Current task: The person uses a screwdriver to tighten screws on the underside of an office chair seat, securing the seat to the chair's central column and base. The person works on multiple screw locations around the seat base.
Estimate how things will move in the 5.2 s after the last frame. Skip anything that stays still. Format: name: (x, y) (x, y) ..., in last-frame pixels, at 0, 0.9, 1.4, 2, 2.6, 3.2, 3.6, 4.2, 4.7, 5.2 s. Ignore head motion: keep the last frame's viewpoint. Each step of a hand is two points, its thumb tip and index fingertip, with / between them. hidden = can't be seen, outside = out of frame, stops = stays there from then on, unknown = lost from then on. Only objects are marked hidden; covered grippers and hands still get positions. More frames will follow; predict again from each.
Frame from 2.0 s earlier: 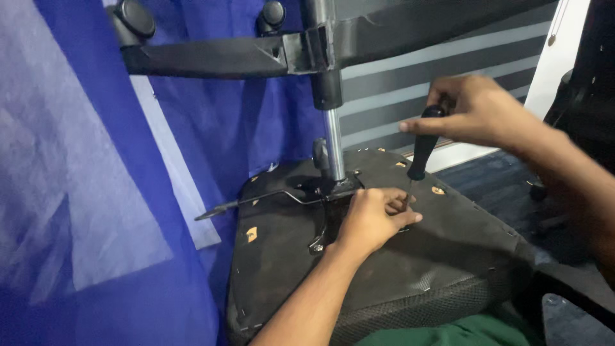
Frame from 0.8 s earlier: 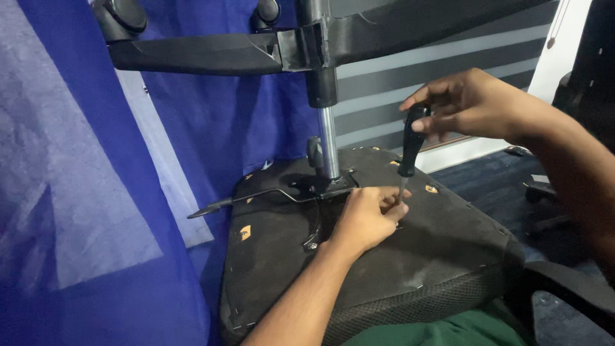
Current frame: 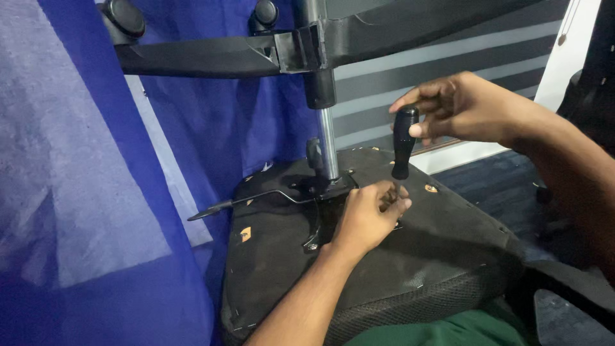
black-handled screwdriver: (402, 165) (398, 167) (397, 166) (309, 180) (308, 186) (297, 196) (305, 190) (299, 187) (299, 184) (304, 192)
left hand: (410, 202)/(404, 198) (404, 201)/(402, 201) (404, 201)/(404, 195) (320, 214)/(321, 219) (319, 222)/(317, 216) (319, 249)/(317, 229) (311, 224)/(314, 213) (307, 199)/(296, 164) (319, 177)/(307, 166) (318, 169)/(308, 156)
right hand: (409, 133)/(394, 116) (400, 132)/(395, 114) (383, 133)/(382, 112) (296, 143)/(294, 116) (295, 158)/(290, 131) (282, 167)/(271, 140) (287, 154)/(282, 130) (293, 144)/(280, 128) (282, 152)/(274, 130) (284, 151)/(278, 139)

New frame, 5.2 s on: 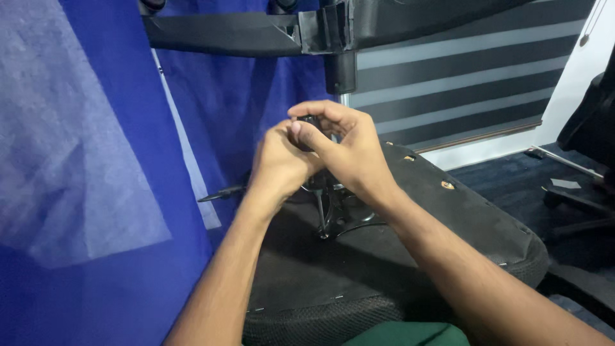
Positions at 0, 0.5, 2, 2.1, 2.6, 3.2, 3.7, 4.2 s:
black-handled screwdriver: (316, 175) (314, 174) (335, 163) (332, 163) (326, 164) (312, 171) (312, 167) (325, 166)
left hand: (331, 152)/(322, 138) (326, 153)/(307, 146) (339, 167)/(332, 140) (338, 172)/(331, 147) (336, 171)/(326, 134) (325, 173)/(308, 143) (324, 174)/(316, 153) (326, 214)/(339, 196)
right hand: (298, 131)/(293, 118) (291, 138)/(308, 112) (334, 124)/(324, 97) (323, 131)/(321, 100) (311, 122)/(315, 96) (286, 137)/(288, 106) (302, 115)/(295, 97) (298, 129)/(310, 104)

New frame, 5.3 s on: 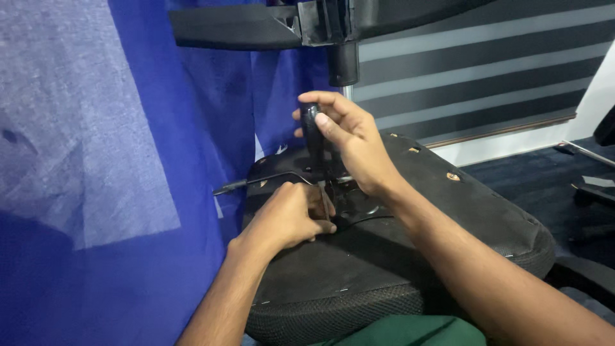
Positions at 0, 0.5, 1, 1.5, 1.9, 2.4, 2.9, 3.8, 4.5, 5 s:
black-handled screwdriver: (317, 163) (319, 165) (327, 170) (334, 166) (337, 164) (338, 164) (351, 167) (348, 161) (359, 165) (352, 161)
left hand: (330, 232)/(328, 219) (331, 232)/(326, 220) (328, 231)/(330, 217) (339, 231)/(334, 216) (331, 224)/(338, 215) (335, 227)/(337, 216) (333, 220)/(342, 208) (335, 214)/(339, 199) (337, 222)/(341, 206) (330, 211)/(335, 209)
right hand: (317, 124)/(305, 105) (317, 119)/(298, 98) (330, 124)/(310, 98) (337, 127)/(325, 105) (325, 122)/(318, 97) (333, 121)/(324, 99) (350, 119)/(357, 99) (356, 123)/(357, 101) (357, 120)/(360, 98) (366, 129)/(355, 107)

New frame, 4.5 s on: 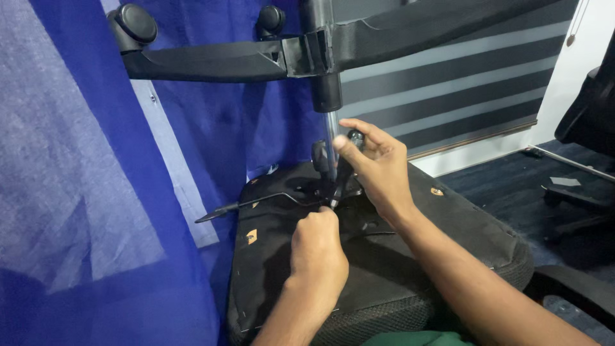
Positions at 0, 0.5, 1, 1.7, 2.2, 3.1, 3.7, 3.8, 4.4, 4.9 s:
black-handled screwdriver: (341, 185) (334, 182) (345, 187) (343, 188) (371, 163) (395, 168) (388, 174) (391, 174) (388, 180) (392, 174)
left hand: (323, 242)/(326, 226) (316, 231)/(321, 229) (320, 231)/(326, 229) (321, 231)/(327, 229) (374, 207)/(374, 199) (399, 212)/(394, 209) (400, 213)/(393, 211) (400, 214)/(394, 211) (401, 224)/(395, 215) (402, 224)/(392, 215)
right hand: (336, 142)/(338, 121) (345, 151)/(333, 130) (352, 147)/(350, 142) (356, 154)/(345, 145) (369, 116)/(360, 104) (389, 123)/(382, 108) (374, 142)/(377, 123) (380, 142)/(384, 123) (375, 159)/(366, 142) (380, 144)/(377, 123)

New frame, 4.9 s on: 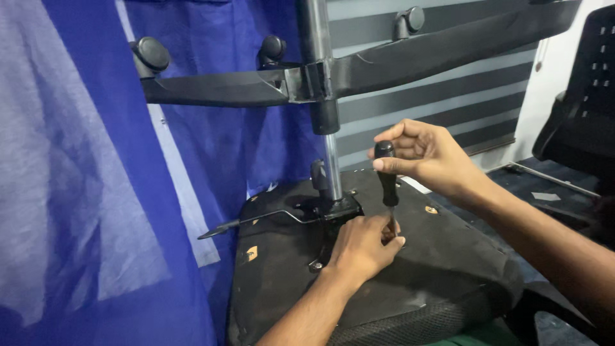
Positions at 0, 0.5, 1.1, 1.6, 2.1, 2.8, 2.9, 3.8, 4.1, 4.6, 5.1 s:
black-handled screwdriver: (390, 194) (396, 193) (402, 192) (407, 191) (410, 193) (400, 194) stops
left hand: (402, 241)/(392, 232) (405, 241)/(397, 235) stops
right hand: (378, 166)/(375, 145) (384, 166)/(386, 146) (398, 154)/(389, 140) (410, 149)/(403, 139) (406, 155)/(412, 144) (395, 158)/(391, 141) (386, 164)/(389, 145) (392, 161)/(380, 143) (387, 164)/(387, 147) (391, 155)/(383, 138) (388, 161)/(381, 143)

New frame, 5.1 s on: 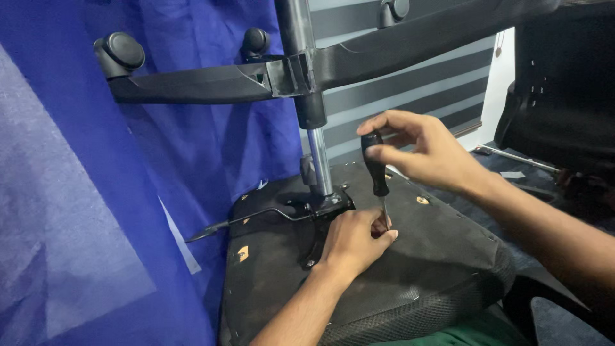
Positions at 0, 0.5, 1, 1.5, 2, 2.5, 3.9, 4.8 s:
right hand: (369, 155)/(362, 137) (363, 158)/(366, 140) (375, 145)/(387, 134) (372, 153)/(379, 135) (373, 149)/(374, 136) (374, 146)/(368, 126) (381, 143)/(379, 127) (368, 152)/(377, 137)

